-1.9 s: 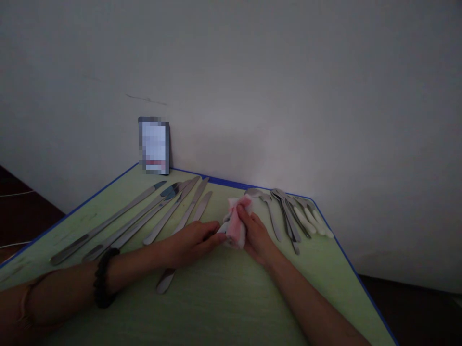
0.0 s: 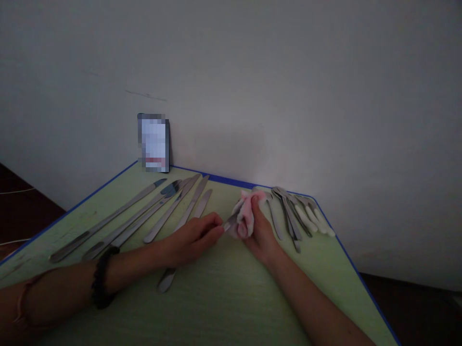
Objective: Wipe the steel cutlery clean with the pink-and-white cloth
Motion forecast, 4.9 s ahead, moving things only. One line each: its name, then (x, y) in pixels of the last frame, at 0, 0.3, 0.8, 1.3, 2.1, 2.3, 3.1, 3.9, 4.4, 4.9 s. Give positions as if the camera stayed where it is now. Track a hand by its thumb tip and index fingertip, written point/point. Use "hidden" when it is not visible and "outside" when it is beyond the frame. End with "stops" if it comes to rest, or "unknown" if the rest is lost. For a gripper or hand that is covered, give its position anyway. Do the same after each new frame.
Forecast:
pink-and-white cloth: (245, 214) (245, 214) (237, 220) (235, 221) (241, 218) (240, 217) (234, 219) (235, 223) (233, 226) (231, 230)
left hand: (225, 230)/(216, 238) (226, 243)/(220, 236) (225, 233)/(215, 237) (222, 232)/(216, 237) (222, 226)/(211, 240) (222, 225)/(213, 242) (218, 216)/(208, 233) (220, 231)/(218, 227) (217, 219)/(216, 221) (216, 225)/(215, 228)
right hand: (252, 194)/(239, 202) (254, 194)/(240, 202) (239, 203)/(233, 215) (236, 203)/(232, 215) (245, 197)/(237, 205) (244, 198)/(235, 204) (238, 208)/(227, 210) (237, 203)/(235, 212) (236, 205)/(229, 215) (223, 216)/(222, 221)

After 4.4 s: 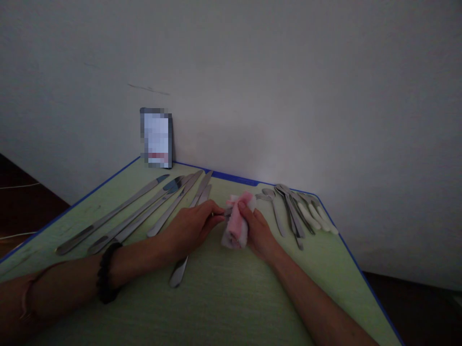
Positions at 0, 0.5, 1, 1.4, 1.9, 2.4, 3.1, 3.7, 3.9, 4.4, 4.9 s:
pink-and-white cloth: (236, 222) (234, 227) (233, 224) (250, 214) (252, 209) (249, 210) (248, 212) (245, 213) (247, 214) (250, 203) (245, 207)
steel spoon: (230, 212) (233, 212) (241, 204) (235, 218) (232, 219) (228, 218) (228, 220) (229, 218) (231, 218) (233, 216) (230, 218)
left hand: (220, 215)/(219, 217) (219, 221)/(218, 224) (220, 224)/(216, 226) (221, 232)/(212, 239) (211, 228)/(200, 242) (223, 228)/(214, 232) (223, 235)/(216, 238) (222, 234)/(238, 228) (222, 234)/(237, 228) (222, 232)/(236, 232) (222, 231)/(233, 233)
right hand: (239, 201)/(233, 211) (227, 212)/(226, 217) (234, 207)/(228, 217) (261, 193)/(249, 203) (255, 195)/(252, 193) (249, 197)/(246, 193) (247, 198)/(242, 197) (241, 202)/(237, 197) (243, 201)/(239, 197) (263, 192)/(243, 191) (246, 200)/(241, 203)

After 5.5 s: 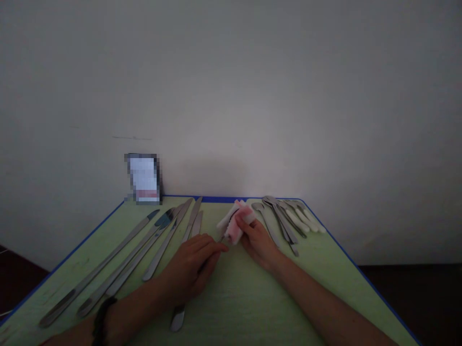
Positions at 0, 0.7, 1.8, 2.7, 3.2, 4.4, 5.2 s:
pink-and-white cloth: (235, 221) (235, 218) (231, 233) (227, 248) (243, 221) (248, 220) (243, 226)
steel spoon: (222, 238) (222, 238) (203, 252) (199, 246) (224, 238) (228, 239) (228, 246)
left hand: (217, 254)/(228, 252) (218, 255)/(227, 256) (212, 243)/(220, 254) (206, 229)/(206, 257) (209, 239)/(224, 251) (220, 259)/(223, 268) (220, 262)/(224, 270)
right hand: (237, 218)/(235, 214) (239, 215)/(235, 214) (228, 236)/(224, 241) (222, 248)/(217, 254) (241, 214)/(236, 212) (256, 208)/(241, 212) (237, 219)/(232, 223)

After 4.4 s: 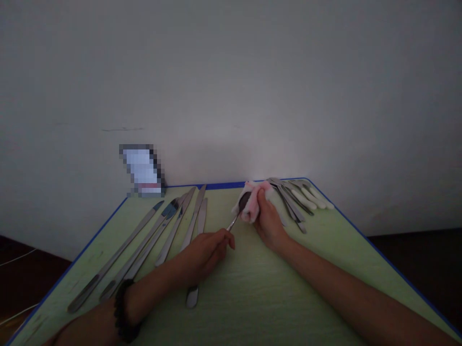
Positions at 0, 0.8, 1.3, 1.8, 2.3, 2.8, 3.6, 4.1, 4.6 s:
pink-and-white cloth: (252, 202) (247, 208) (244, 211) (247, 209) (243, 209) (241, 209) (240, 210) (237, 210) hidden
steel spoon: (233, 222) (233, 228) (233, 229) (235, 226) (230, 222) (231, 222) (230, 227) (229, 227) (214, 204)
left hand: (227, 241)/(231, 249) (227, 244)/(232, 251) (231, 245)/(236, 252) (229, 239)/(235, 247) (224, 233)/(231, 238) (224, 237)/(232, 240) (227, 246)/(234, 248) (225, 248)/(234, 250) (215, 228)/(225, 230)
right hand: (260, 188)/(245, 195) (240, 201)/(236, 206) (241, 198)/(233, 206) (245, 194)/(238, 205) (243, 197)/(233, 207) (239, 199)/(234, 201) (236, 206)/(232, 201) (234, 202)/(231, 204) unknown

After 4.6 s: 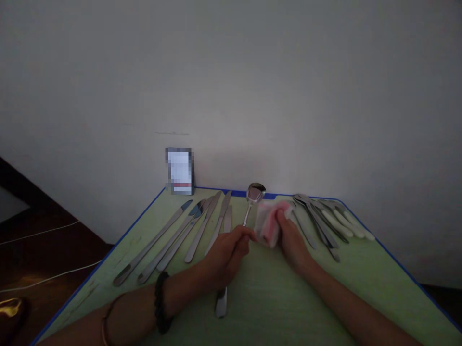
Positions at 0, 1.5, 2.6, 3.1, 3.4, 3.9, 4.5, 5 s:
pink-and-white cloth: hidden (266, 226) (266, 226) (266, 226) (266, 226) (266, 226) (266, 226) (253, 232)
steel spoon: (248, 214) (310, 210) (302, 223) (300, 223) (300, 223) (301, 222) stops
left hand: (248, 238)/(256, 242) (257, 255)/(265, 256) (253, 256)/(265, 253) (253, 257)/(264, 253) (253, 258)/(265, 253) (252, 258)/(264, 253) (251, 254)/(263, 243) (245, 242)/(246, 217)

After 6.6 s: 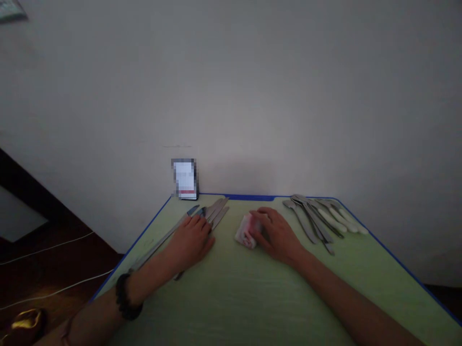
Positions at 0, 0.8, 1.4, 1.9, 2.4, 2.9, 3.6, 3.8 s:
pink-and-white cloth: (247, 231) (271, 209) (261, 211) (256, 214) (254, 216) (261, 215) (260, 219) (262, 222)
steel table knife: (209, 233) (234, 233) (237, 222) (240, 216) (240, 212) (245, 214) (250, 220) (255, 231)
left hand: (212, 236)/(209, 231) (225, 245)/(221, 243) (237, 226)/(235, 237) (240, 228)/(239, 237) (239, 230)/(239, 238) (243, 236)/(241, 243) (245, 241)/(243, 250) (246, 246)/(245, 256)
right hand: (252, 230)/(249, 215) (272, 208)/(271, 211) (265, 211)/(264, 213) (264, 214)/(259, 211) (264, 213)/(258, 215) (263, 213)/(259, 210) (262, 217)/(257, 214) (261, 218)/(252, 218)

